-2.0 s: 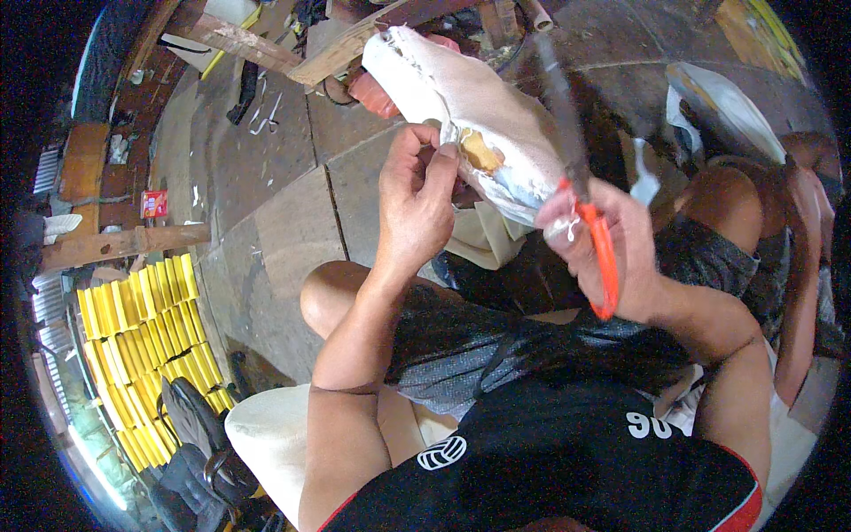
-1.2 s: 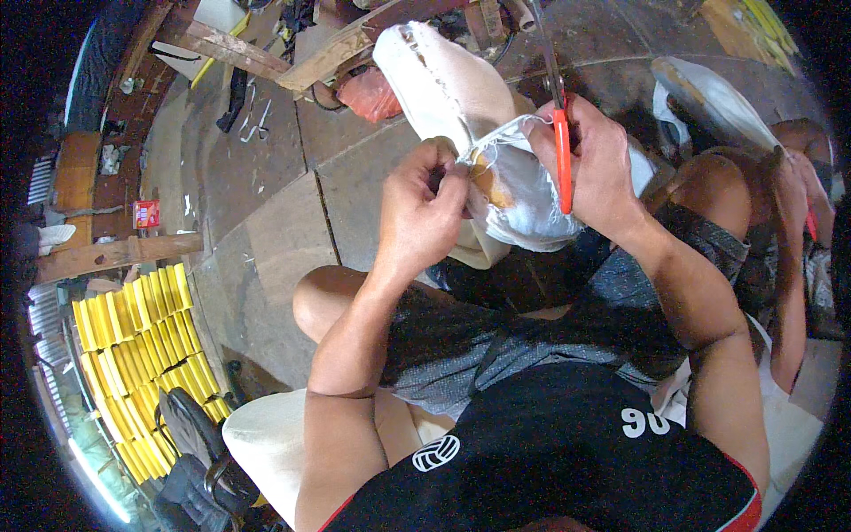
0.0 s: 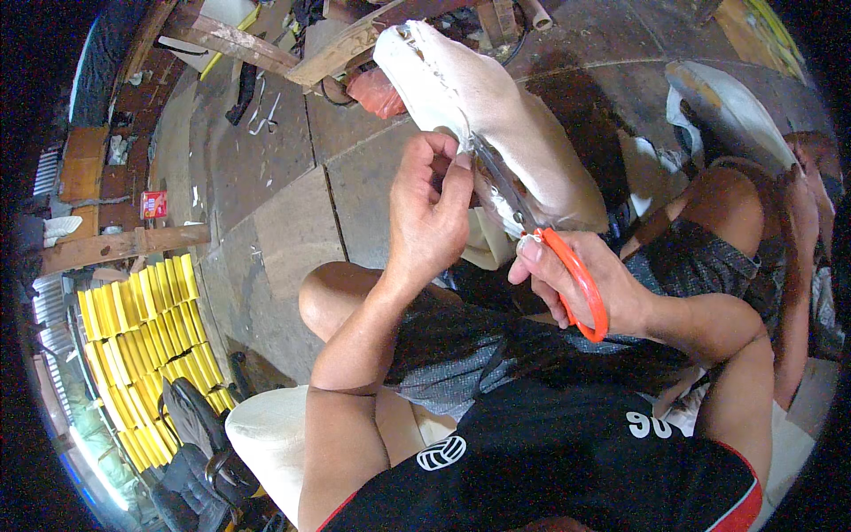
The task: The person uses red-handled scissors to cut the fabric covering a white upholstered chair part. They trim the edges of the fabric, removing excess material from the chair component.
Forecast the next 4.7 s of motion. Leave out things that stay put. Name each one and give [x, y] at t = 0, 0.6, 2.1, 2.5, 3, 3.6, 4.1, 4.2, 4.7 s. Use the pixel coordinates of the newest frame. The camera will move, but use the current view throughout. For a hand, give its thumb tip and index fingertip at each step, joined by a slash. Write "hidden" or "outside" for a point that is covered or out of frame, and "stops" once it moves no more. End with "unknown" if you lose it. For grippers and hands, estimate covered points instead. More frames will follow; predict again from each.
red-handled scissors: [528, 223] [525, 220] [533, 213] [535, 222] [532, 218] [531, 146] [573, 104] [566, 116] [553, 108]
left hand: [463, 158]/[458, 153] [466, 160]/[460, 157] [462, 157]/[461, 160] [464, 154]/[461, 161] [473, 163]/[470, 165] [482, 176]/[472, 174] [446, 148]/[446, 151] [453, 151]/[452, 153] [466, 142]/[449, 129]
right hand: [525, 239]/[527, 288] [521, 244]/[529, 286] [530, 233]/[532, 277] [531, 235]/[535, 288] [527, 243]/[534, 280] [519, 186]/[531, 166] [548, 145]/[550, 141] [538, 157]/[543, 153] [515, 154]/[528, 138]

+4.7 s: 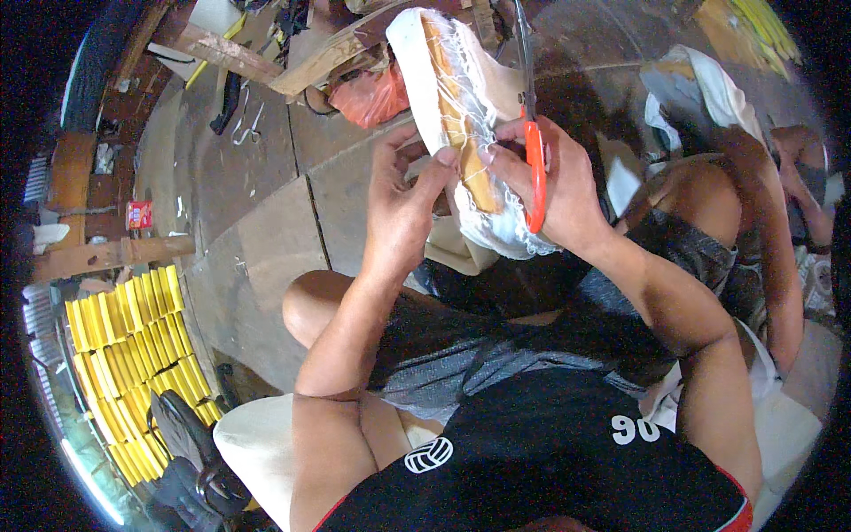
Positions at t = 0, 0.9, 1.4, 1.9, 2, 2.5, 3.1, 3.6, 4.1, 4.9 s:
red-handled scissors: [529, 112] [603, 41] [485, 33] [453, 52] [455, 69] [433, 104] [484, 43] [454, 148] [505, 85] [552, 64]
white upholstered chair part: [472, 133] [459, 138] [451, 144] [432, 153] [430, 151] [424, 106] [461, 57] [475, 137] [482, 222] [482, 222]
loose cream fabric piece: [456, 250] [456, 250] [456, 250] [456, 250] [456, 250] [456, 250] [478, 208] [272, 143] [385, 153] [488, 126]
left hand: [446, 146]/[430, 134] [374, 122]/[384, 126] [384, 131]/[400, 128] [340, 144]/[366, 129] [342, 142]/[366, 129] [354, 108]/[382, 97] [481, 250]/[472, 240] [203, 145]/[196, 144] [271, 124]/[280, 106] [425, 159]/[422, 142]
right hand: [493, 157]/[506, 142] [574, 64]/[568, 46] [421, 16]/[415, 28] [437, 93]/[466, 87] [436, 105]/[470, 97] [461, 127]/[461, 74] [491, 56]/[514, 17] [470, 179]/[474, 124] [485, 97]/[493, 95] [533, 38]/[550, 52]

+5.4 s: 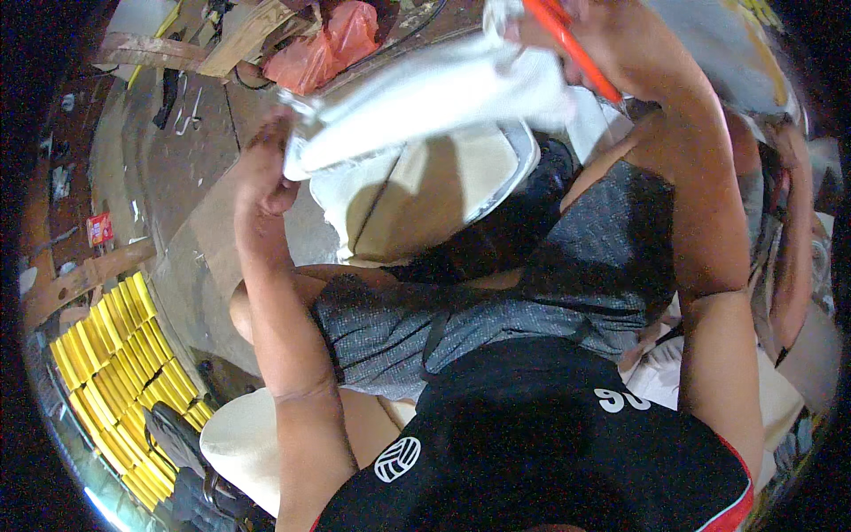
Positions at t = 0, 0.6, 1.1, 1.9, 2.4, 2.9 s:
red-handled scissors: [552, 24] [519, 29] [359, 12] [334, 14] [527, 54] [464, 40]
loose cream fabric piece: [425, 100] [414, 163] [376, 188] [415, 196] stops
left hand: [287, 113]/[303, 107] [327, 193]/[325, 190] [340, 154]/[327, 148] [355, 99]/[350, 82] [298, 345]/[284, 330] [507, 424]/[492, 413]
right hand: [524, 16]/[545, 20] [535, 27]/[548, 22] [398, 34]/[394, 20] [352, 23]/[371, 16] [500, 70]/[502, 43] [454, 49]/[447, 35]

